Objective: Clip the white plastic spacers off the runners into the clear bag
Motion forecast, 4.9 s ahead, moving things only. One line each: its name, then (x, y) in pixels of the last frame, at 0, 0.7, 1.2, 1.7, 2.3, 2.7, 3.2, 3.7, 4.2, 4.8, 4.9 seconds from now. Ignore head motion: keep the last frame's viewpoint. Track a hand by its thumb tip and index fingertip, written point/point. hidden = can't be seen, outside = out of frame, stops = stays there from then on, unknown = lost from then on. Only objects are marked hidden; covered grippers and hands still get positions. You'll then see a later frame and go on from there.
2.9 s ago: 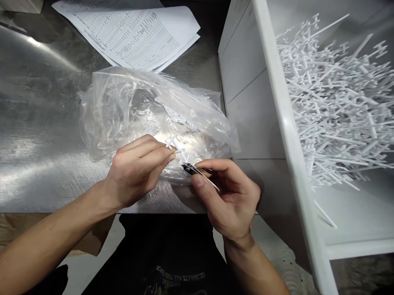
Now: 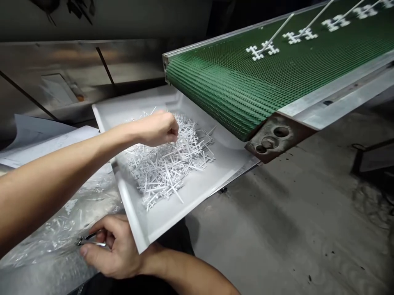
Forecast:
metal nail clipper: (90, 241) (87, 243) (91, 244) (93, 242) (95, 237) (95, 237) (95, 239) outside (157, 157) (144, 172) (145, 172)
white plastic spacer runner: hidden hidden hidden hidden (135, 165) (139, 163) (141, 162) (119, 170) (121, 182) (111, 204) (111, 200)
right hand: (59, 274)/(89, 236) (63, 265)/(83, 239) (65, 261)/(84, 241) (69, 260)/(87, 240) (84, 249)/(92, 238) (83, 250)/(92, 238) (75, 255)/(91, 239) outside (150, 164)/(160, 159) (126, 181)/(153, 167) (127, 181)/(153, 168)

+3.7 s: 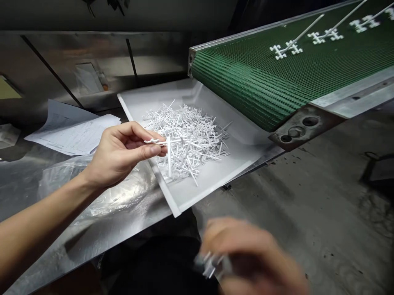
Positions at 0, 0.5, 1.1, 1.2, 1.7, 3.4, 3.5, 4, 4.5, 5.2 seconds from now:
metal nail clipper: (211, 264) (202, 136) (186, 149) (186, 150) (172, 168) (170, 170) (156, 177) (99, 205) (124, 190) (121, 193)
white plastic spacer runner: (167, 145) (169, 155) (163, 171) (162, 169) (167, 191) hidden (154, 215) (96, 240) (119, 201) (122, 206)
white plastic spacer runner: hidden hidden (193, 188) (190, 189) (190, 200) hidden hidden hidden hidden hidden
left hand: (167, 151)/(154, 145) (168, 162)/(156, 157) (160, 175)/(152, 170) (159, 173)/(149, 167) (161, 192)/(162, 207) unknown
right hand: (198, 261)/(197, 241) (194, 142)/(205, 137) (176, 154)/(191, 147) (175, 154)/(189, 149) (163, 181)/(177, 164) (159, 178)/(174, 165) (147, 185)/(162, 173) (96, 209)/(102, 200) (119, 189)/(126, 188) (114, 199)/(125, 192)

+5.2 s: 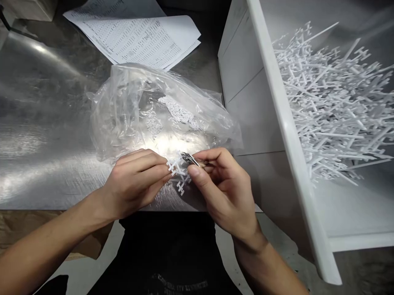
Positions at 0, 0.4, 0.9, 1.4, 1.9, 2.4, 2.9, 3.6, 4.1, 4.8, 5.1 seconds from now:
metal nail clipper: (192, 161) (193, 160) (197, 159) (198, 157) (198, 161) (199, 159) (213, 157) (208, 166) (207, 166) (201, 165) (199, 164)
white plastic spacer runner: (179, 173) (180, 171) (184, 171) (187, 167) (187, 169) (189, 167) (185, 159) (184, 158) (185, 159) (183, 149) (181, 150)
left hand: (172, 169)/(168, 177) (172, 169)/(171, 176) (170, 171)/(174, 178) (177, 166)/(179, 170) (174, 165)/(178, 172) (179, 167)/(181, 173) (175, 158)/(177, 162) (174, 159)/(177, 164) (176, 159)/(178, 164) (171, 150)/(172, 154) (171, 152)/(174, 156)
right hand: (184, 167)/(194, 161) (182, 166)/(192, 162) (188, 159)/(191, 158) (193, 154)/(196, 156) (188, 161)/(193, 162) (191, 151)/(192, 159) (209, 159)/(210, 154) (201, 168)/(202, 163) (201, 165)/(201, 162) (192, 167)/(196, 162) (193, 166)/(194, 161)

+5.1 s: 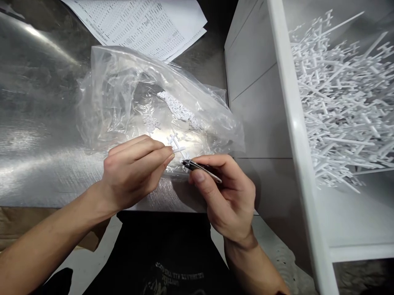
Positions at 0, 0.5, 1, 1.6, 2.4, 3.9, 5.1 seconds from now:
metal nail clipper: (198, 167) (210, 159) (206, 158) (207, 157) (200, 164) (198, 167) (203, 159)
white plastic spacer runner: (179, 151) (178, 152) (188, 169) (191, 168) (189, 168) (181, 150) (183, 150)
left hand: (168, 152)/(171, 156) (164, 149)/(169, 155) (169, 166)/(182, 169) (171, 164)/(181, 173) (171, 162)/(175, 174) (162, 150)/(171, 157) (168, 150)/(174, 154)
right hand: (191, 169)/(192, 164) (205, 165)/(211, 153) (201, 162)/(204, 156) (203, 155)/(203, 155) (195, 168)/(195, 160) (194, 167)/(193, 166) (199, 159)/(197, 157)

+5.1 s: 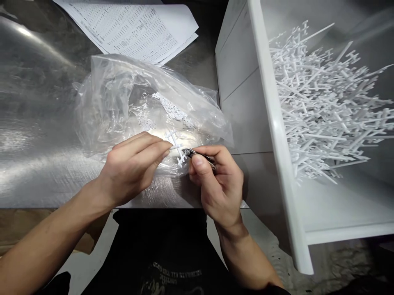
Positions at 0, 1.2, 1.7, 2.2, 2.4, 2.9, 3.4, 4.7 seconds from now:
metal nail clipper: (196, 156) (180, 174) (180, 167) (197, 165) (208, 164) (197, 152) (191, 158) (194, 161)
white plastic spacer runner: hidden hidden hidden (174, 178) (188, 181) (176, 168) (177, 167) (181, 169)
right hand: (193, 155)/(191, 154) (170, 178)/(177, 167) (157, 192)/(173, 159) unknown

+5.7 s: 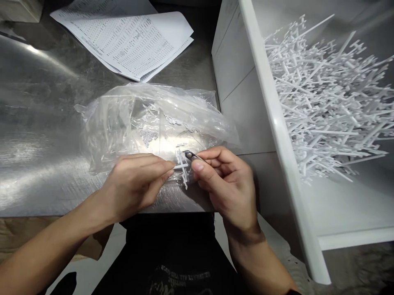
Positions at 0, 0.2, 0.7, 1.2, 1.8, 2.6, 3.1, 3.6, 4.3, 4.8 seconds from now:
metal nail clipper: (195, 157) (197, 168) (199, 174) (199, 168) (194, 179) (202, 170) (201, 157) (198, 159) (194, 164) (194, 165)
white plastic spacer runner: (183, 166) (179, 164) (178, 164) (178, 160) (176, 159) (177, 154) (180, 166) stops
left hand: (171, 169)/(176, 175) (168, 165)/(173, 167) (166, 167)/(171, 170) (167, 163)/(171, 164) (167, 164)/(169, 167) (166, 158)/(172, 161) (165, 167)/(171, 172) (163, 170)/(173, 180) (171, 166)/(167, 177) (168, 166)/(171, 175)
right hand: (190, 157)/(196, 160) (191, 172)/(197, 171) (190, 176)/(197, 172) (192, 171)/(198, 171) (186, 181)/(190, 177) (193, 172)/(199, 170) (190, 162)/(199, 156) (187, 162)/(193, 159) (181, 165)/(192, 164) (182, 169)/(191, 166)

